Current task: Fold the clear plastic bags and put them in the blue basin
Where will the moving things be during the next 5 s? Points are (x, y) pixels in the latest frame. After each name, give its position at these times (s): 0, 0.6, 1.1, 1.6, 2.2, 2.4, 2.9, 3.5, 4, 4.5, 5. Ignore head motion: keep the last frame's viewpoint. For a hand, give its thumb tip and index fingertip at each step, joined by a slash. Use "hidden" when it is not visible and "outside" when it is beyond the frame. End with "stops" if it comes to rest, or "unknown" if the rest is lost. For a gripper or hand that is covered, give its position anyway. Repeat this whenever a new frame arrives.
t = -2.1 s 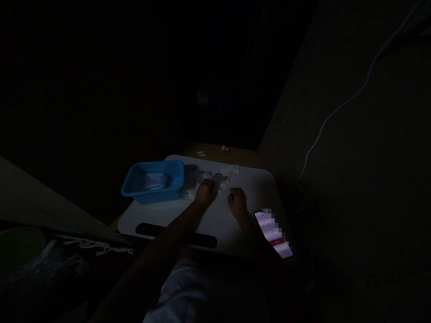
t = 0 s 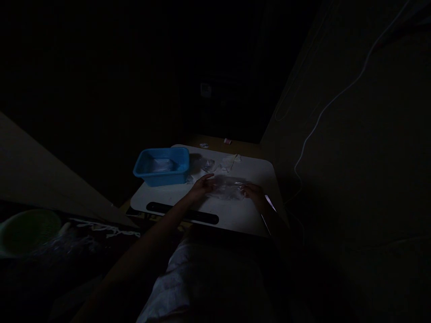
clear plastic bag: (226, 188) (227, 192) (235, 195) (244, 193) (237, 192) (233, 191) (239, 184) (239, 182) (239, 183) (237, 171) (237, 163)
left hand: (215, 189)/(215, 176) (210, 198)/(215, 191) (232, 189)/(236, 177) (241, 195)/(243, 190) (228, 189)/(229, 186) (216, 182)/(218, 179) (239, 197)/(231, 172) (226, 176)/(231, 177) (222, 178)/(222, 178) (223, 165)/(221, 167) (225, 160)/(220, 162)
right hand: (241, 184)/(240, 189) (244, 184)/(243, 187) (244, 181)/(240, 187) (246, 178)/(245, 182) (245, 191)/(245, 194) (247, 187)/(248, 188) (247, 169)/(249, 166) (247, 176)/(247, 168) (252, 171)/(252, 175) (250, 177)/(253, 182) (250, 166)/(247, 166)

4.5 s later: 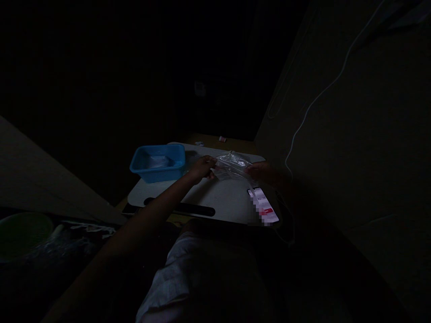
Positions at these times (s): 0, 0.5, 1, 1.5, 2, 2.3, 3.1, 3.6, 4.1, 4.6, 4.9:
clear plastic bag: (231, 165) (231, 158) (225, 190) (226, 195) (224, 193) (226, 194) (228, 193) (227, 192) (224, 191) stops
left hand: (217, 160)/(216, 162) (220, 155)/(215, 157) (215, 206)/(218, 197) (219, 197)/(222, 196) (222, 207)/(220, 192) (221, 207)/(218, 190) (225, 197)/(225, 187) (224, 198)/(226, 188) (220, 195)/(224, 191) (210, 190)/(213, 184) (210, 194)/(214, 188)
right hand: (243, 170)/(247, 175) (244, 160)/(241, 161) (244, 202)/(233, 191) (244, 205)/(235, 195) (225, 205)/(220, 196) (238, 204)/(237, 192) (239, 208)/(235, 199) (238, 209)/(233, 200) (229, 198)/(226, 190) stops

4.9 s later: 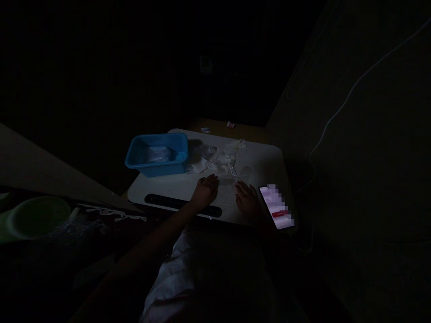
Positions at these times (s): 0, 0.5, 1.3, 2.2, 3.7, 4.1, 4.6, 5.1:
left hand: (216, 189)/(220, 182) (223, 194)/(225, 186) (221, 190)/(223, 183) (221, 194)/(224, 192) (227, 174)/(219, 184) (222, 191)/(221, 186) (219, 198)/(224, 188) (237, 200)/(235, 186)
right hand: (237, 195)/(233, 187) (237, 195)/(233, 186) (234, 195)/(228, 184) (233, 197)/(224, 190) unknown

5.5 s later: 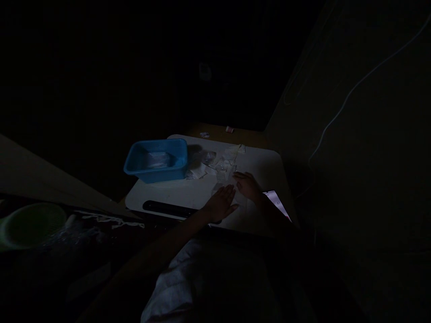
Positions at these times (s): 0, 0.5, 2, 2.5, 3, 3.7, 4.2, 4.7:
right hand: (238, 183)/(230, 178) (238, 180)/(230, 175) (236, 180)/(227, 175) (237, 181)/(228, 176) (236, 176)/(228, 170) (224, 181)/(216, 177) (231, 171)/(220, 164) (248, 187)/(240, 180)

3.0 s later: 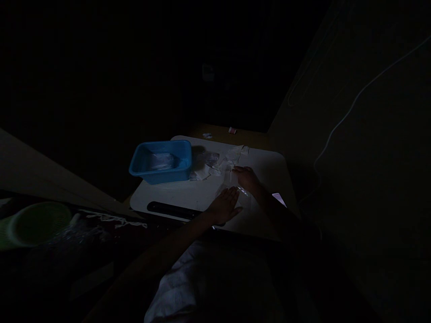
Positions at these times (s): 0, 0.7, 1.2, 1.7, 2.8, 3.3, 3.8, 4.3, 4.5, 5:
right hand: (240, 177)/(231, 172) (227, 183)/(219, 179) (234, 172)/(223, 166) (252, 189)/(244, 182) (231, 186)/(223, 180) (233, 179)/(224, 176) (251, 202)/(238, 195) (249, 198)/(238, 187) (245, 201)/(233, 193) (244, 196)/(232, 189)

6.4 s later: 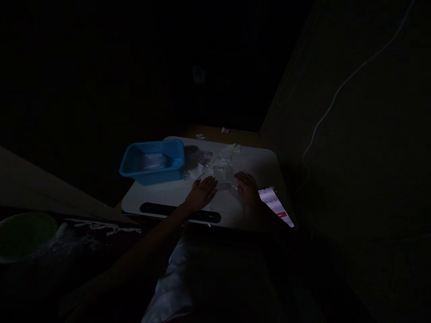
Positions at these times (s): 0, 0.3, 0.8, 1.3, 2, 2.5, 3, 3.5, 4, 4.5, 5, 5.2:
left hand: (215, 191)/(218, 182) (214, 191)/(218, 183) (216, 193)/(220, 187) (219, 198)/(225, 191) (220, 202)/(225, 195) (220, 203)/(225, 194) (220, 203)/(224, 193) (220, 203)/(225, 193) (220, 202)/(226, 190) (225, 202)/(229, 189) stops
right hand: (240, 185)/(232, 176) (236, 191)/(234, 181) (234, 192)/(231, 187) (233, 193)/(230, 188) (237, 194)/(230, 188) (238, 195)/(230, 192) (236, 194)/(235, 196) (236, 193)/(233, 194) (234, 197)/(228, 194) stops

